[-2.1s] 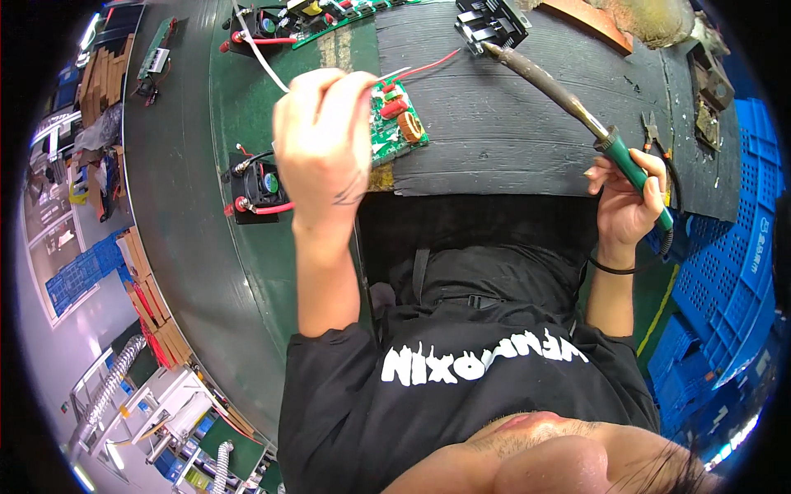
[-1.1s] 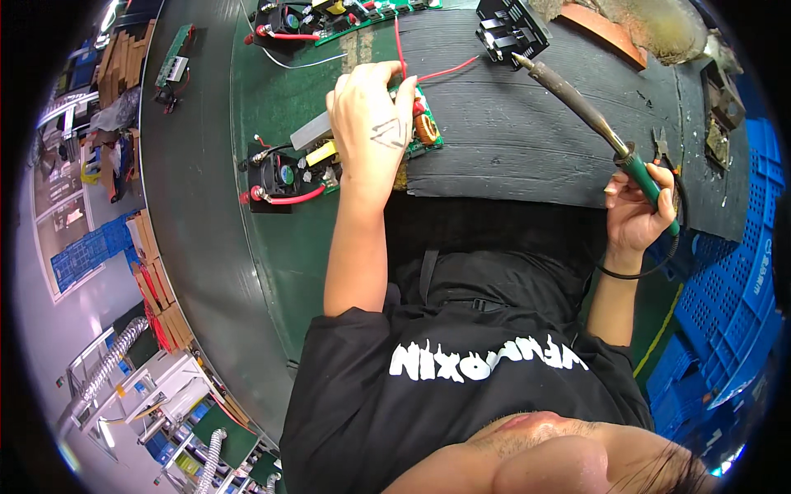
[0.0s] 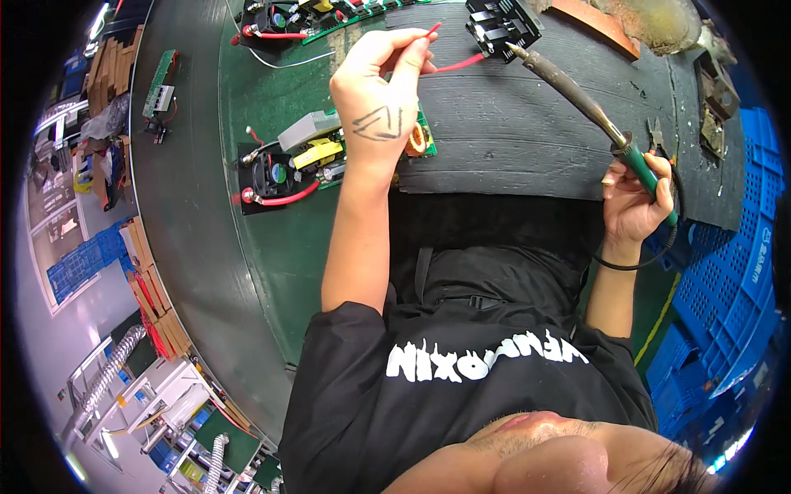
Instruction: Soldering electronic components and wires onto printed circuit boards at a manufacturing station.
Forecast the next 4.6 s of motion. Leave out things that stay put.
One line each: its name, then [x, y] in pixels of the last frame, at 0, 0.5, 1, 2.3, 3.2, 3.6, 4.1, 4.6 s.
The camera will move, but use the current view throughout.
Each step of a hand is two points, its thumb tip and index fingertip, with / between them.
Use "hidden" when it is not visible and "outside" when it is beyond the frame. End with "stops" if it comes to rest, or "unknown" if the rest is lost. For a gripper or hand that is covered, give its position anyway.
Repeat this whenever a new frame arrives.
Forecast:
green-handled soldering iron: [609, 127] [606, 131] [596, 134] [591, 130] [629, 174] [635, 180] [635, 176] [600, 148]
black plastic socket panel: [502, 26] [502, 26] [502, 26] [486, 37] [486, 26] [502, 17] [501, 31] [501, 31]
thin red wire: [431, 31] [470, 58] [472, 58] [472, 58] hidden hidden [440, 32] [472, 59]
left hand: [425, 45]/[428, 33] [463, 64]/[464, 56] [462, 63]/[467, 52] [466, 61]/[466, 50] [500, 57]/[464, 24] [499, 41]/[468, 10] [478, 65]/[435, 5] [456, 66]/[454, 55]
right hand: [669, 183]/[645, 153] [666, 186]/[642, 155] [658, 190]/[635, 157] [649, 183]/[627, 153] [679, 241]/[663, 210] [680, 246]/[667, 215] [681, 242]/[666, 211] [657, 201]/[635, 170]

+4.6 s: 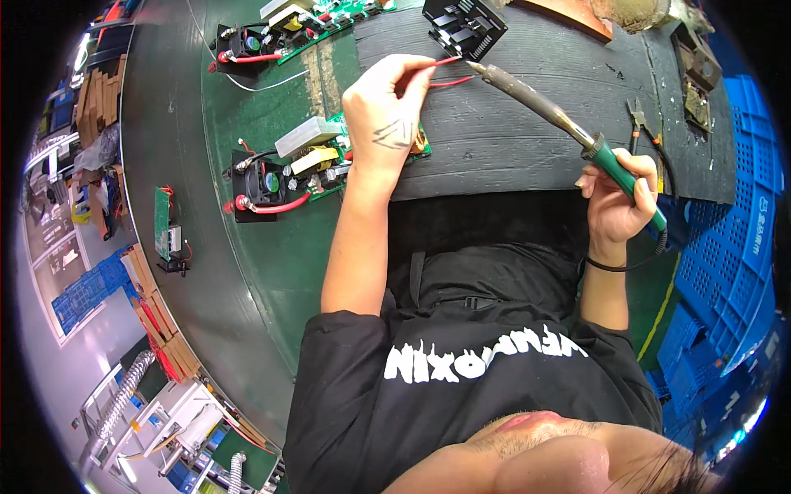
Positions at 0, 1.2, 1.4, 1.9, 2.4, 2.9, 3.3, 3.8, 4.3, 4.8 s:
green-handled soldering iron: [581, 136] [570, 124] stops
right hand: [644, 183]/[619, 154] [634, 169]/[609, 139] [634, 168]/[608, 138] [634, 167]/[609, 138] [636, 168]/[609, 139] [633, 167]/[608, 137] [633, 167]/[608, 137] [634, 167]/[608, 137] [635, 166]/[607, 138] [642, 171]/[615, 141]

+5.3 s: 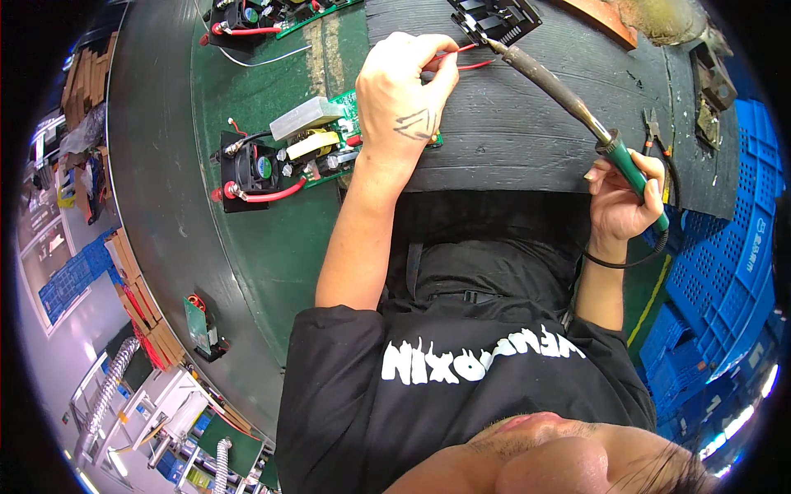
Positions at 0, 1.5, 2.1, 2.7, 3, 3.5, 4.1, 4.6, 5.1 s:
green-handled soldering iron: [593, 125] [597, 100] [598, 119] [590, 118] [592, 120] [592, 124] [602, 125] [612, 130] [604, 128]
green circuit board with fan: [203, 329] [217, 348] [215, 343] [135, 251] [142, 72] outside [215, 4] stops
thin red wire: [459, 51] [441, 53] [441, 53] [441, 53] [441, 53] [441, 53] [441, 53] [441, 53] hidden
thin red wire: [471, 65] [471, 65] [471, 65] [471, 65] [471, 65] [471, 65] [471, 65] [493, 86] [467, 45]
left hand: [449, 58]/[450, 46] [224, 342]/[223, 341] [205, 353]/[210, 351] [129, 271]/[132, 268] [122, 102]/[128, 102] [200, 33]/[195, 21] [371, 129]/[372, 105] [473, 91]/[466, 86] [452, 58]/[453, 49]
right hand: [657, 185]/[633, 151] [665, 169]/[645, 140] [660, 175]/[636, 140] [656, 176]/[632, 144] [650, 172]/[629, 141] [651, 176]/[630, 148] [665, 185]/[643, 153] stops

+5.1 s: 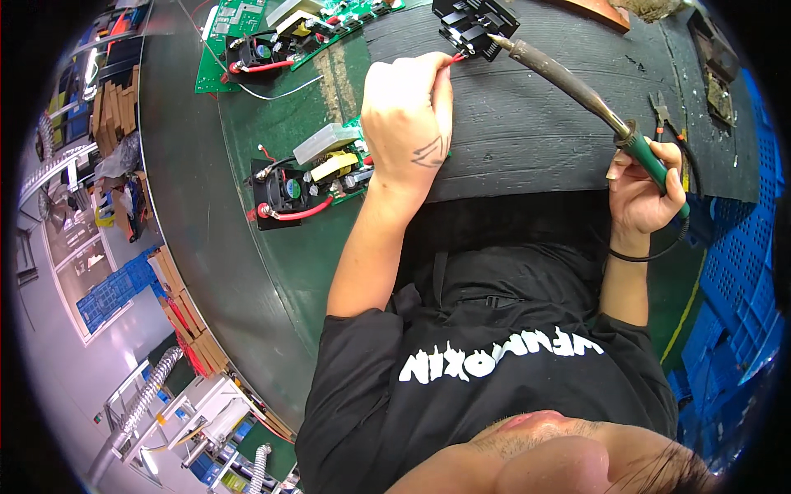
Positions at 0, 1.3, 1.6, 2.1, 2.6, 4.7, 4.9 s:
green-handled soldering iron: [612, 120] [600, 122] stops
thin red wire: [456, 58] [465, 53] stops
left hand: [447, 73]/[446, 64] [458, 60]/[456, 51] [458, 56]/[457, 48] [459, 54]/[458, 46] [466, 56]/[460, 50] [461, 59]/[458, 48] [460, 62]/[457, 51]

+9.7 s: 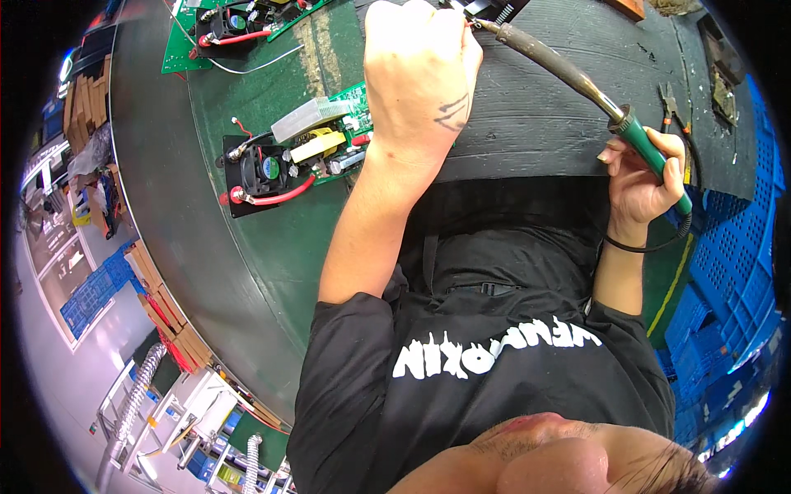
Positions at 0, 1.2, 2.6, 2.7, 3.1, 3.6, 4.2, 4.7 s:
thin red wire: [470, 25] [451, 21] [457, 30] [459, 30] [458, 28] [462, 21] [466, 17] [469, 17]
left hand: [460, 28]/[457, 22] [443, 26]/outside [448, 43]/[447, 32] [449, 42]/[447, 33] [449, 34]/[447, 23] [455, 36]/[451, 32] [456, 23]/[456, 11] [456, 24]/[460, 15]

